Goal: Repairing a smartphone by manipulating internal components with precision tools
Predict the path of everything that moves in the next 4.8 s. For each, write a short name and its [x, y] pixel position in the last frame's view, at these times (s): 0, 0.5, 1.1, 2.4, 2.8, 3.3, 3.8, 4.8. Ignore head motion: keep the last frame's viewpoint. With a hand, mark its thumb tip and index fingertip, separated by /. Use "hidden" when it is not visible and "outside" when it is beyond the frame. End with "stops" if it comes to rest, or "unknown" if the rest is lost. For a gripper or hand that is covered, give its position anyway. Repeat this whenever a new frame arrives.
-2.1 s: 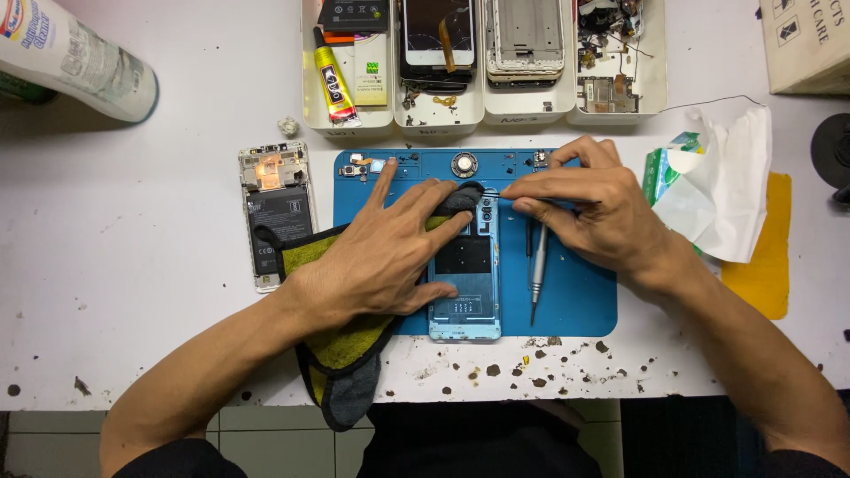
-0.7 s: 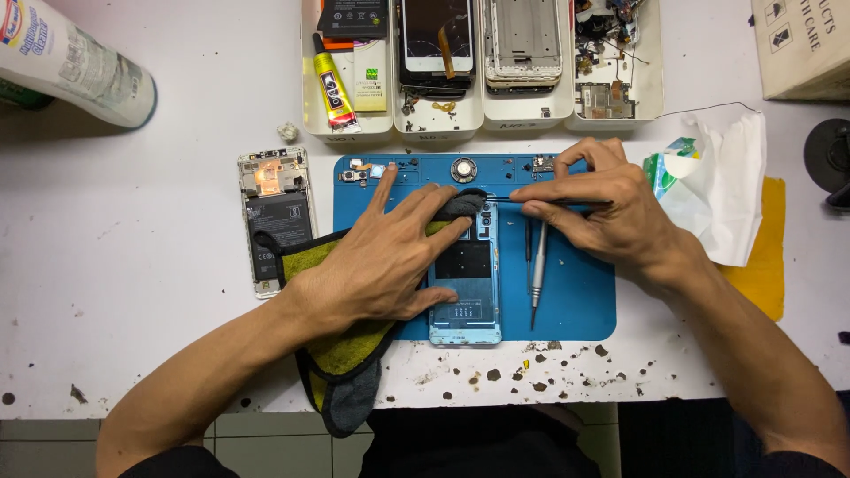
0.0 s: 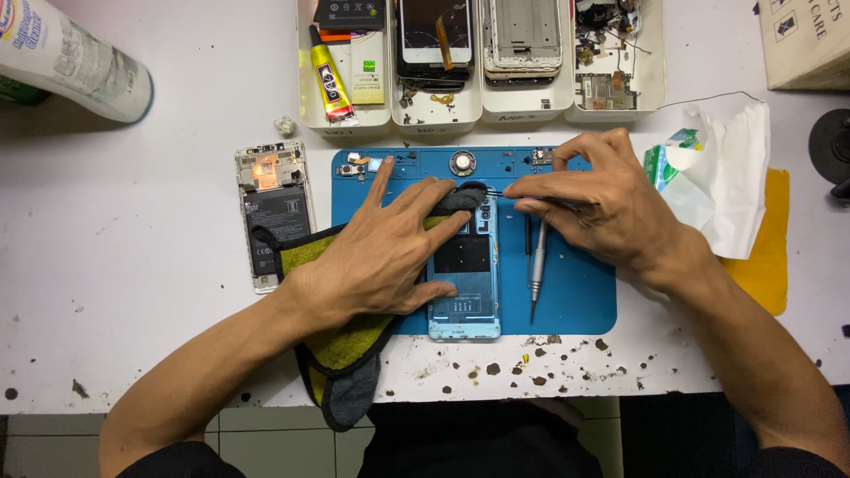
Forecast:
black precision tweezers: [545, 200] [543, 207] [540, 207] [542, 206] [546, 202] [551, 187] [542, 216] [564, 181]
left hand: [451, 294]/[467, 212] [451, 293]/[466, 213] [450, 293]/[465, 212] [451, 294]/[466, 212] [452, 295]/[465, 211] [453, 295]/[466, 211] [452, 294]/[466, 212] [453, 237]/[462, 213]
right hand: [520, 211]/[509, 191] [518, 213]/[509, 194] [517, 212]/[507, 195] [527, 218]/[508, 196] [528, 217]/[511, 194] [535, 198]/[520, 179] [518, 221]/[510, 199] [543, 180]/[524, 177]

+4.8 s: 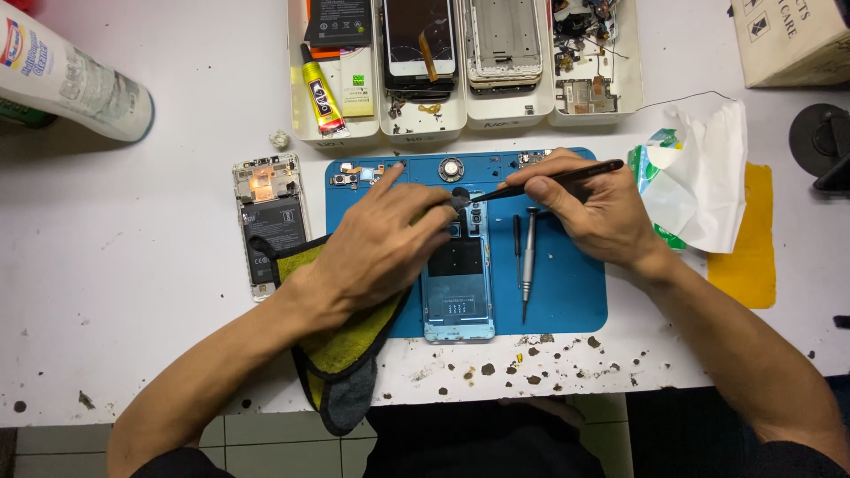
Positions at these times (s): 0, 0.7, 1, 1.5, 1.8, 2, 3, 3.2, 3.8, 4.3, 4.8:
black precision tweezers: [545, 182] [541, 200] [583, 161] [581, 150] [572, 156] [553, 169] [527, 206] [526, 208] [516, 209] [521, 185] [524, 187]
left hand: [443, 241]/[450, 217] [436, 212]/[428, 195] [406, 206]/[425, 203] [422, 202]/[443, 199] [440, 201]/[470, 182] [448, 198]/[464, 190] [466, 216]/[472, 192] [457, 224]/[468, 185] [456, 226]/[464, 190] stops
right hand: [525, 182]/[507, 179] [523, 195]/[498, 185] [575, 153]/[550, 149] [567, 143]/[547, 142] [547, 149]/[529, 153] [532, 158]/[517, 165] [498, 199]/[480, 201] [500, 204]/[484, 204] [499, 215]/[488, 213] [497, 179]/[492, 183] [497, 185]/[488, 186]

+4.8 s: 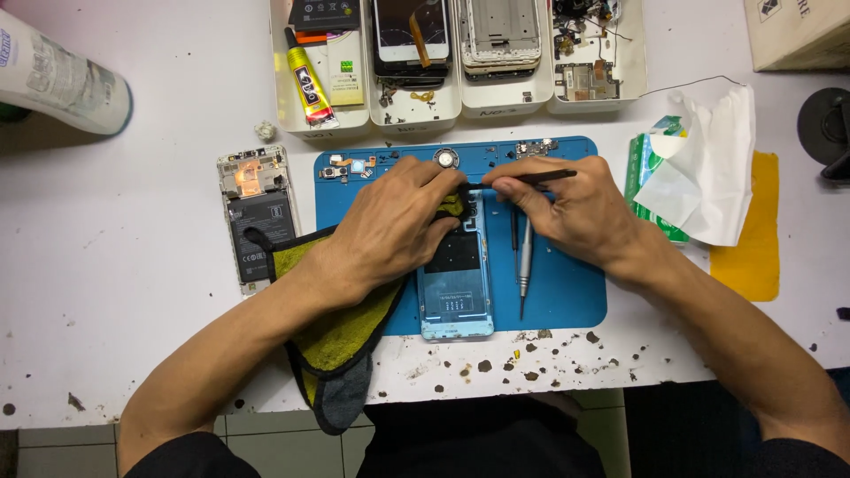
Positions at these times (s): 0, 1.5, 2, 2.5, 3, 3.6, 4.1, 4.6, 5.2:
black precision tweezers: [522, 179] [512, 194] [499, 185] [487, 176] [475, 168] [513, 168] [520, 211] [530, 202] [528, 219]
right hand: [494, 177]/[484, 178] [481, 195]/[478, 195] [462, 222]/[469, 224] [457, 210]/[469, 201] [454, 186]/[474, 186] [488, 165]/[485, 174] [500, 210]/[482, 203] [513, 204]/[495, 197] [517, 221]/[500, 200]

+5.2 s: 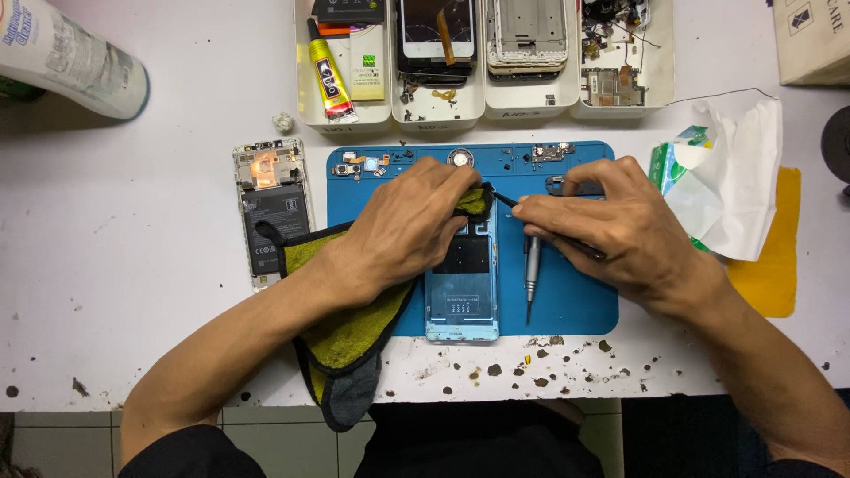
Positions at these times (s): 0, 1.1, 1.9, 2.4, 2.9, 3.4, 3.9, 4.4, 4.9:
black precision tweezers: [547, 226] hidden [540, 196] [534, 205] [548, 185] [530, 232] [548, 201] [556, 190] [576, 183]
right hand: [535, 228]/[520, 205] [485, 214]/[513, 211] [518, 192]/[512, 189] [513, 200]/[503, 197] [522, 185]/[518, 179] [503, 238]/[504, 217] [531, 210]/[519, 190] [534, 192]/[522, 177] [550, 188]/[539, 172]

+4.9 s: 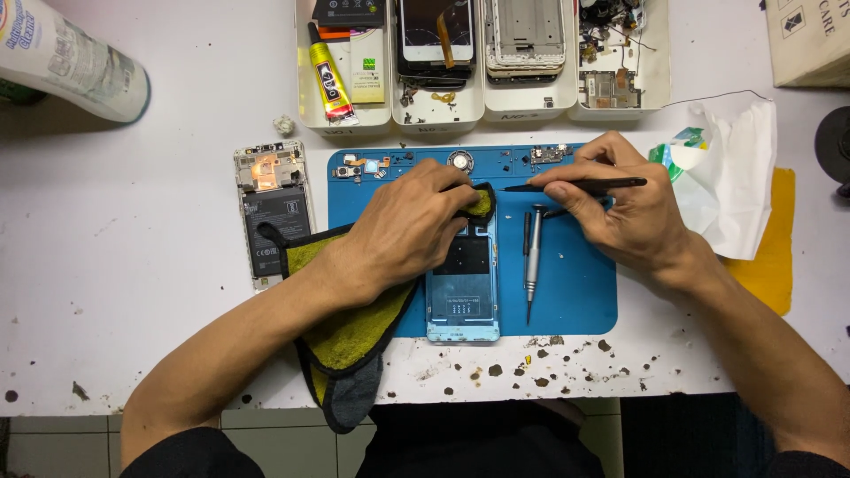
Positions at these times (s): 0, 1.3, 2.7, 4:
black precision tweezers: [575, 185] [548, 201] [548, 166] [548, 194]
right hand: [550, 189]/[538, 174] [527, 202]/[513, 193] [526, 161]/[511, 170] [525, 201]/[513, 186]

